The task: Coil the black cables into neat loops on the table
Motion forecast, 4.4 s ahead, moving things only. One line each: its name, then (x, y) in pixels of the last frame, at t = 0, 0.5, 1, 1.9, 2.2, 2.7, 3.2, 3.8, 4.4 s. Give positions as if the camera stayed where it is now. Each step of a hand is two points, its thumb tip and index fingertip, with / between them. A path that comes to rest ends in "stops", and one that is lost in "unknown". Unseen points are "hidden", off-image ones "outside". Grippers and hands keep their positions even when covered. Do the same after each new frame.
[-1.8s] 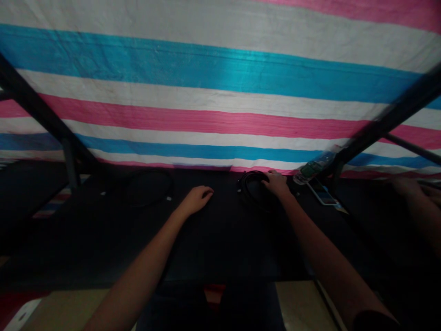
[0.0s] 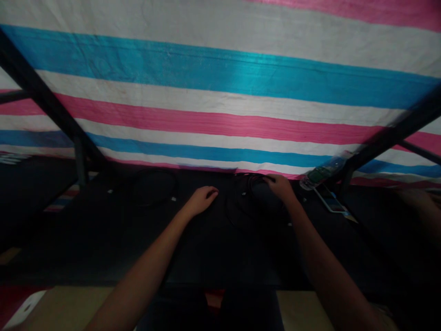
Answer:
black cable with silver plugs: (254, 200) (223, 222) (222, 222) (227, 232) (228, 239) (231, 249) (240, 250) (237, 248) (234, 249)
left hand: (217, 192)/(219, 191) (214, 188)/(214, 192) (206, 187)/(209, 187) (211, 199)/(217, 196) (219, 207)/(218, 210) (219, 212)/(211, 219) (222, 214)/(218, 217) (212, 209)/(211, 211) (207, 215)/(206, 216)
right hand: (265, 179)/(261, 179) (233, 190)/(228, 189) (235, 193)/(229, 190) (229, 199)/(228, 197) (229, 205)/(227, 204) (225, 212)/(223, 209) (230, 212)/(228, 211) (229, 209)/(228, 206) (230, 218)/(224, 211)

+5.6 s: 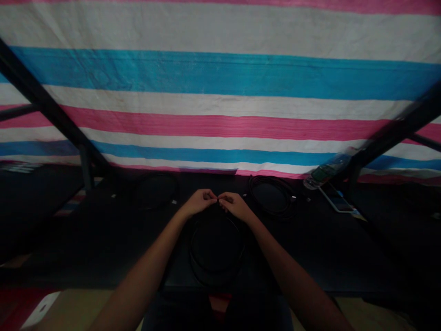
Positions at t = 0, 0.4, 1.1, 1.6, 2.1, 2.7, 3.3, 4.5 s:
black cable with silver plugs: (216, 241) (225, 254) (243, 255) (244, 250) (243, 245) (242, 242) (240, 237) (225, 242)
left hand: (219, 200)/(216, 202) (213, 217)/(209, 215) (218, 225)/(214, 224) (221, 215)/(219, 212) (214, 210)/(212, 208) (208, 213)/(207, 212) (207, 219)/(206, 218) (220, 212)/(218, 210)
right hand: (219, 202)/(217, 201) (222, 216)/(219, 215) (229, 221)/(226, 220) (231, 212)/(231, 210) (235, 208)/(236, 205) (239, 212)/(236, 209) (239, 215)/(235, 212) (229, 211)/(228, 209)

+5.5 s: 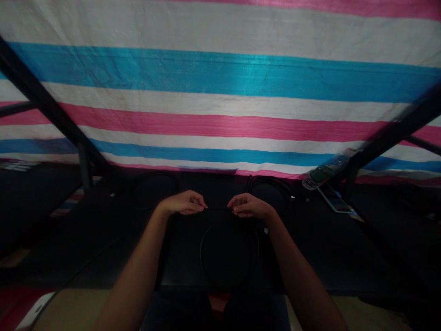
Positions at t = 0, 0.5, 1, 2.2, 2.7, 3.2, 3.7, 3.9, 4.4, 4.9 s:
black cable with silver plugs: (227, 246) (218, 237) (233, 243) (223, 231) (220, 235) (227, 233) (227, 241) (230, 247) (229, 244) (229, 238)
left hand: (206, 210)/(206, 209) (219, 205)/(219, 205) (210, 210)/(209, 210) (211, 195)/(210, 195) (215, 198)/(215, 198) (209, 209)/(208, 208) (210, 212)/(209, 210) (205, 219)/(207, 218) (204, 217)/(207, 216) (210, 213)/(212, 215)
right hand: (233, 211)/(228, 208) (226, 206)/(223, 203) (233, 207)/(229, 205) (227, 197)/(223, 193) (222, 201)/(222, 199) (226, 209)/(225, 208) (230, 210)/(228, 208) (233, 219)/(230, 218) (234, 216)/(231, 213) (230, 214)/(228, 211)

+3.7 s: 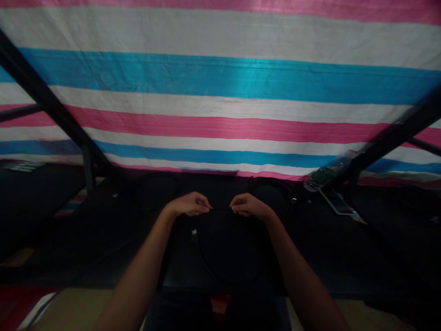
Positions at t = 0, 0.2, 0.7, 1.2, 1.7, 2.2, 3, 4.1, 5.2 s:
black cable with silver plugs: (229, 242) (232, 248) (231, 245) (231, 239) (231, 237) (227, 226) (223, 222) (240, 182) (217, 268)
left hand: (212, 213)/(211, 211) (208, 220)/(209, 219) (206, 218)/(209, 217) (213, 214)/(214, 216) (221, 218)/(221, 217) (209, 207)/(211, 206) (198, 203)/(198, 204) (162, 221)/(160, 234) (194, 229)/(193, 233)
right hand: (232, 211)/(230, 209) (235, 220)/(232, 219) (236, 217)/(233, 215) (232, 215)/(230, 212) (230, 217)/(228, 215) (237, 209)/(235, 207) (243, 219)/(244, 217) (383, 209)/(386, 213) (219, 319)/(210, 305)

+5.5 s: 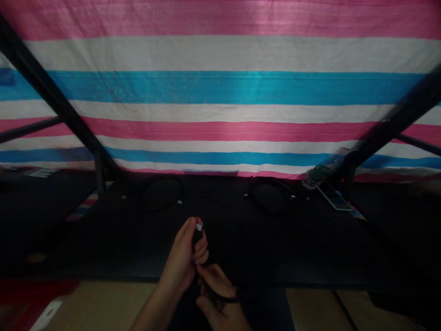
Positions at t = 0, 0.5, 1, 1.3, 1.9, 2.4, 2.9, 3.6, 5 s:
black cable with silver plugs: (215, 254) (224, 261) (224, 256) (227, 242) (237, 241) (234, 250) (247, 226) (238, 231) (216, 250)
left hand: (197, 217)/(201, 224) (222, 252)/(223, 265) (221, 231)/(219, 233) (190, 218)/(188, 234) (203, 224)/(199, 238) (206, 216)/(201, 230) (204, 214)/(200, 228) (213, 227)/(202, 230) (207, 216)/(203, 224)
right hand: (195, 307)/(193, 269) (234, 286)/(224, 252) (231, 245)/(228, 243) (270, 221)/(269, 230) (281, 208)/(275, 219) (255, 217)/(253, 229) (297, 195)/(293, 208) (264, 235)/(260, 250) (234, 205)/(236, 212)

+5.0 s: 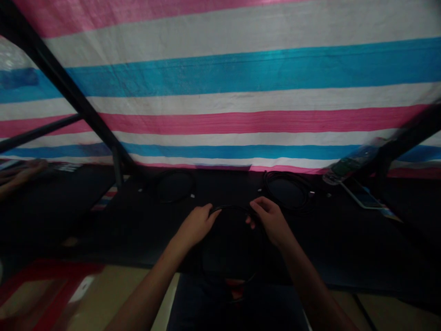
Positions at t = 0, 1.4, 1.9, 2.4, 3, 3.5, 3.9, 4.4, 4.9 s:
black cable with silver plugs: (231, 245) (223, 231) (193, 207) (175, 191) (165, 180) (172, 186) (171, 185) (171, 189) (175, 189)
left hand: (221, 210)/(216, 218) (203, 208)/(205, 209) (175, 184)/(177, 187) (163, 178)/(163, 182) (139, 167)/(143, 160) (151, 185)/(155, 177) (153, 183)/(151, 175) (148, 192)/(152, 181) (156, 189)/(150, 184)
right hand: (250, 200)/(251, 208) (242, 205)/(241, 201) (217, 200)/(216, 197) (199, 175)/(199, 180) (189, 172)/(185, 170) (192, 192)/(186, 189) (191, 192)/(185, 190) (192, 197)/(185, 195) (198, 189)/(198, 187)

